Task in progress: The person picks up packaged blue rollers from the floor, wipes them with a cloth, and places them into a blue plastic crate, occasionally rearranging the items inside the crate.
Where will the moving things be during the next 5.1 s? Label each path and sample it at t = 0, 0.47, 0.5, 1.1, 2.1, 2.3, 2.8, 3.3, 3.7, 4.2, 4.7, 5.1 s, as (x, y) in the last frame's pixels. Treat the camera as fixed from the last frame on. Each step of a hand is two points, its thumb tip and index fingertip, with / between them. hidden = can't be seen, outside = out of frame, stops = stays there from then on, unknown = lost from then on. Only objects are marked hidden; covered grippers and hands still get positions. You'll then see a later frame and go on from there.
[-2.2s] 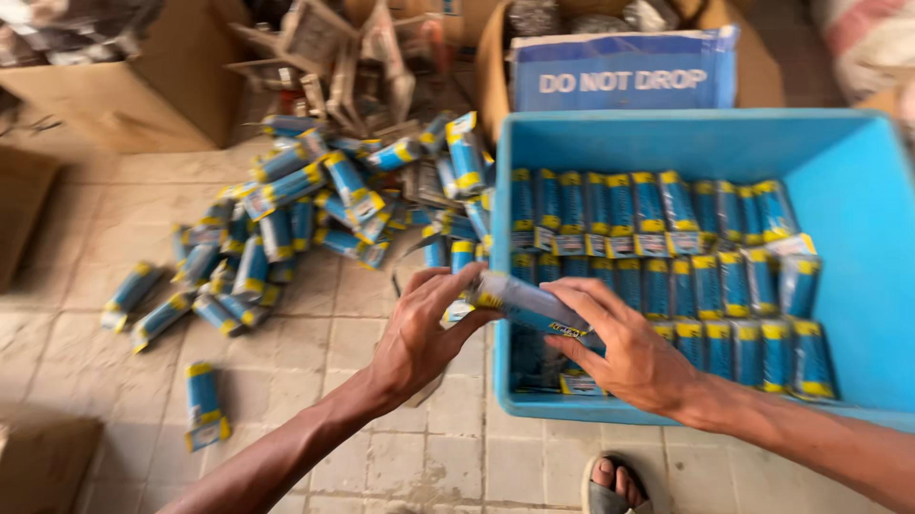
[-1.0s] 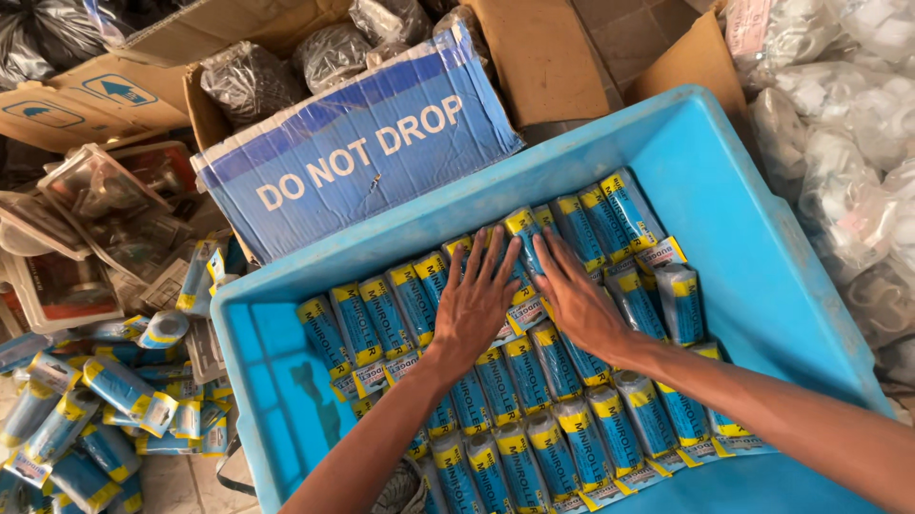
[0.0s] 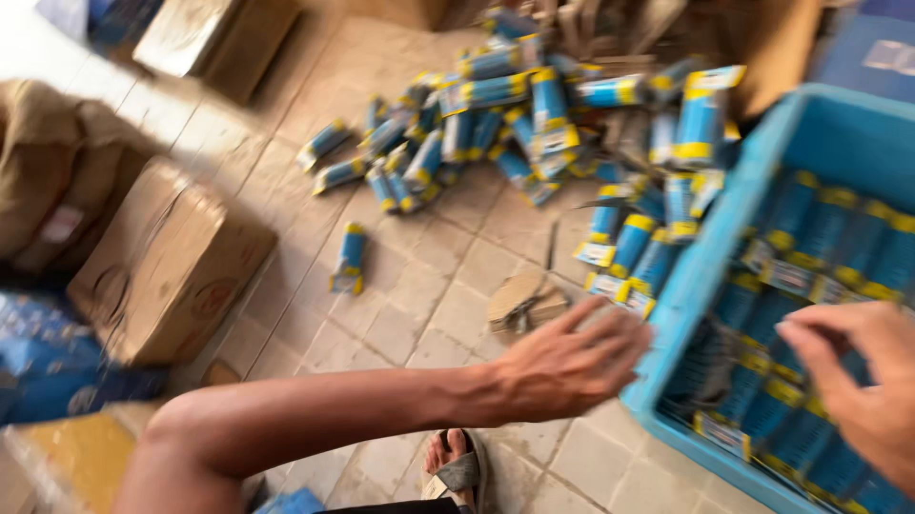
packaged blue roller: (350, 257) (350, 257) (350, 257) (385, 238) (655, 322) (663, 329) (670, 330) (655, 328) (643, 326) (635, 324) (612, 303) (595, 287)
grey checked cloth: (703, 366) hidden hidden hidden hidden hidden hidden (730, 338) (704, 317) (709, 292) (682, 272) (730, 271)
left hand: (640, 379)/(651, 337) (406, 282)/(404, 258) (397, 270)/(393, 248) (401, 246)/(380, 209) (605, 329)/(632, 290) (597, 309)/(627, 287) (581, 304)/(614, 291) (575, 320)/(618, 296) (587, 316)/(601, 292) (567, 305)/(586, 287) (566, 292)/(594, 279) (517, 269)/(549, 261)
right hand: (791, 331)/(791, 321) (458, 319)/(459, 318) (452, 314)/(452, 314) (402, 267)/(412, 254) (671, 358)/(654, 310) (659, 367)/(658, 316) (718, 394)/(719, 378) (654, 372)/(621, 315) (738, 339)/(717, 288) (743, 314)/(724, 264) (685, 308)/(653, 269) (780, 297)/(741, 259)

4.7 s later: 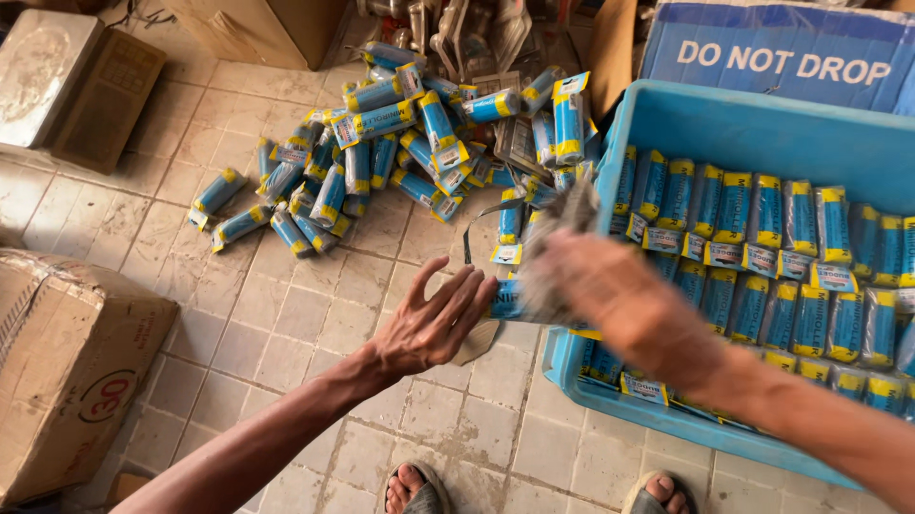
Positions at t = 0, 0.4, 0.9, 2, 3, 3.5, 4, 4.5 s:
packaged blue roller: (512, 300) (496, 289) (495, 280) (532, 284) hidden hidden hidden hidden
grey checked cloth: (560, 257) (606, 246) (619, 239) (621, 336) (563, 298) (544, 272) (549, 283) (551, 285)
left hand: (475, 300)/(496, 281) (427, 291)/(454, 275) (421, 284)/(447, 267) (480, 313)/(484, 268) (464, 321)/(478, 305) (464, 316)/(477, 300) (463, 303)/(478, 281) (464, 307)/(487, 280)
right hand: (578, 287)/(542, 260) (651, 258)/(614, 234) (644, 276)/(613, 259) (600, 303)/(582, 283) (531, 347)/(489, 308) (541, 314)/(497, 284) (559, 318)/(510, 297) (555, 324)/(512, 300)

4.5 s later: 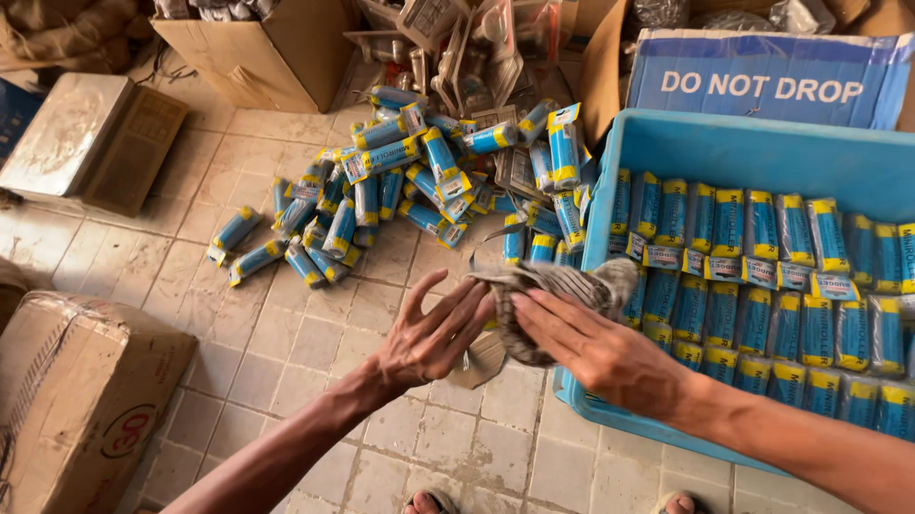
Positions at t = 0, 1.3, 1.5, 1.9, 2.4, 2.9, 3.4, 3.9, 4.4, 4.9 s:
packaged blue roller: hidden (668, 322) (756, 339) (875, 283) (853, 252) stops
packaged blue roller: (342, 228) (342, 228) (342, 228) (342, 228) (342, 228) (342, 228) (342, 228) (342, 228) (346, 219) (363, 251)
grey checked cloth: (555, 303) (580, 364) stops
left hand: (472, 324)/(493, 298) (634, 337)/(636, 245) (708, 339)/(738, 257) (817, 289)/(863, 227) (832, 271)/(854, 232) (802, 298)/(841, 263) (543, 354)/(529, 346) (371, 302)/(360, 278) (365, 250)/(353, 228) (348, 292)/(359, 272)
right hand: (559, 339)/(518, 317) (666, 358)/(658, 294) (748, 361)/(731, 314) (840, 310)/(865, 273) (819, 280)/(843, 257) (840, 320)/(869, 272) (632, 326)/(639, 325) (411, 305)/(410, 302) (370, 240)/(382, 241) (386, 255)/(400, 257)

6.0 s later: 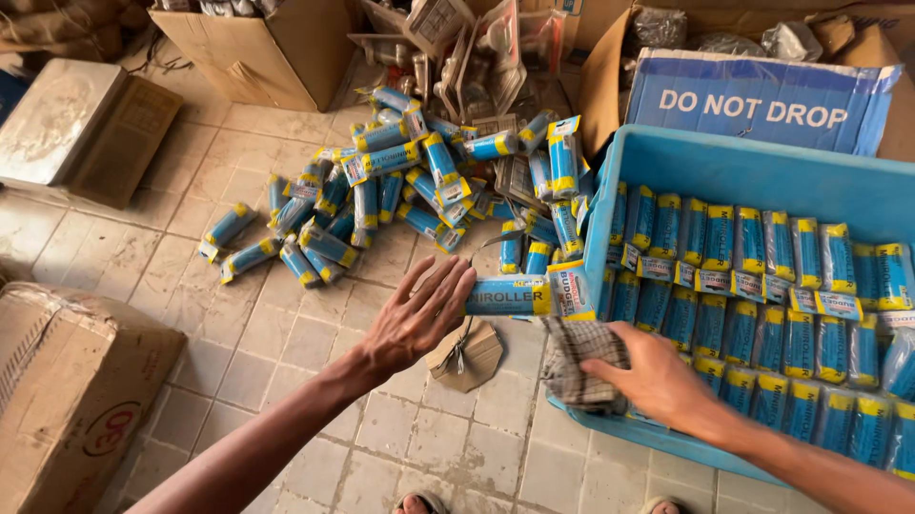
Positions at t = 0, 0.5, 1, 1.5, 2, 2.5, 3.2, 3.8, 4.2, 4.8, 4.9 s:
packaged blue roller: (518, 296) (512, 298) (507, 301) (502, 305) (550, 294) (549, 300) (517, 300) (542, 314) (552, 312) (522, 297) (518, 294)
grey checked cloth: (583, 363) (551, 307) (565, 279) (549, 266) (547, 305) (565, 305) (596, 284) (617, 362) (609, 372) (665, 405) (658, 357)
left hand: (470, 307)/(472, 276) (485, 315)/(493, 318) (466, 319)/(476, 287) (478, 321)/(490, 286) (485, 323)/(489, 311) (482, 331)/(492, 322) (473, 334)/(486, 296) (493, 340)/(503, 302) (519, 359)/(517, 301) (466, 302)/(477, 278) (469, 302)/(481, 276)
right hand: (584, 365)/(594, 340) (533, 345)/(504, 312) (578, 306)/(559, 274) (563, 316)/(537, 287) (532, 359)/(500, 340) (533, 352)/(500, 338) (591, 311)/(568, 287) (598, 322)/(567, 270) (586, 297)/(581, 313) (613, 363)/(615, 374) (628, 284)/(618, 294)

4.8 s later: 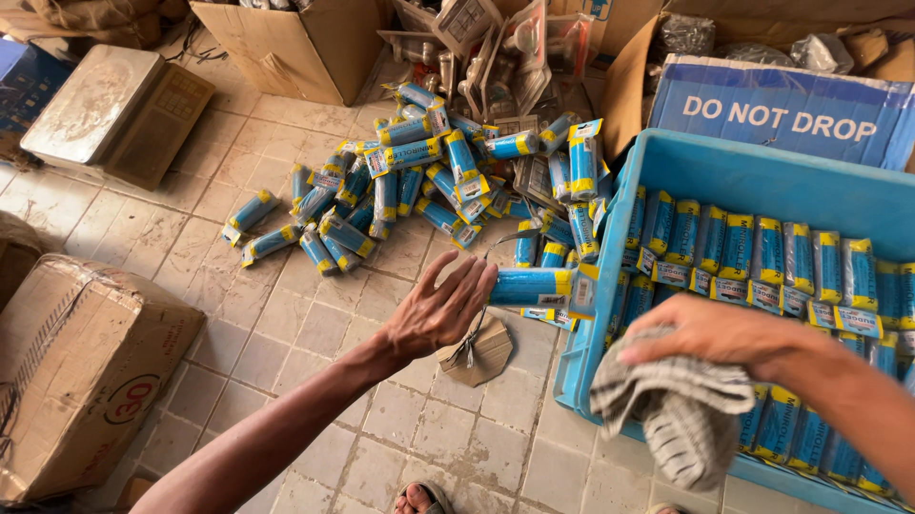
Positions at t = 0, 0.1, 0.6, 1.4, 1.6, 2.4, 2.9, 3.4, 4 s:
packaged blue roller: (538, 287) (535, 283) (524, 302) (561, 276) (531, 279) (500, 274) (571, 322) (819, 349) (865, 291)
grey checked cloth: (675, 407) (670, 358) (564, 294) (579, 302) (628, 299) (606, 339) (590, 377) stops
left hand: (481, 292)/(494, 269) (484, 292)/(498, 267) (493, 307)/(516, 292) (484, 299)/(505, 286) (476, 292)/(492, 271) (457, 290)/(464, 263) (535, 338)/(550, 299) (819, 327)/(858, 278) (870, 302)/(905, 259)
right hand: (624, 360)/(625, 372) (644, 282)/(633, 292) (575, 330)/(535, 297) (548, 324)/(521, 305) (632, 277)/(608, 245) (572, 400)/(545, 352) (594, 354)/(574, 327) (798, 375)/(846, 310) (859, 309)/(900, 282)

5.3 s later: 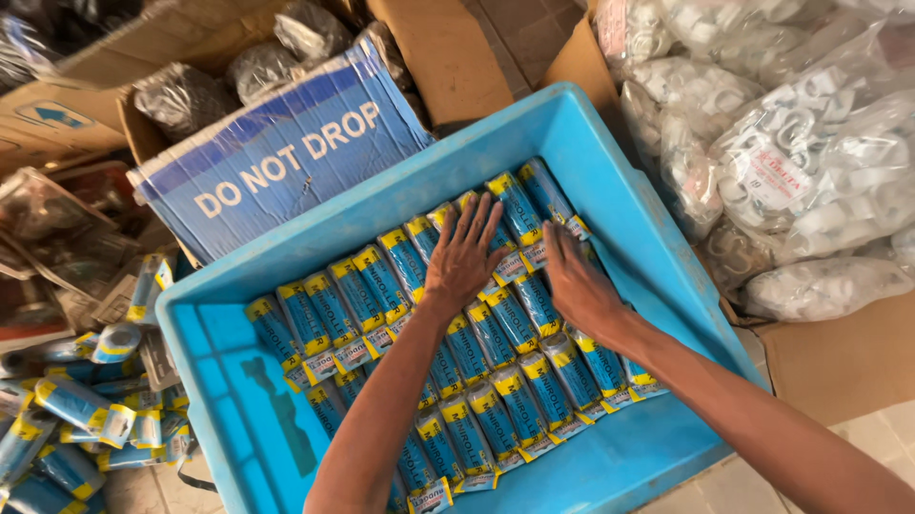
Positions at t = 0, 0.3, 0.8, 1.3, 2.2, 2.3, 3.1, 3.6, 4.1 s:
left hand: (511, 249)/(502, 204) (490, 274)/(476, 224) outside outside outside outside outside outside outside
right hand: (555, 272)/(546, 228) (536, 253)/(524, 218) outside/(356, 507) outside outside outside outside outside outside

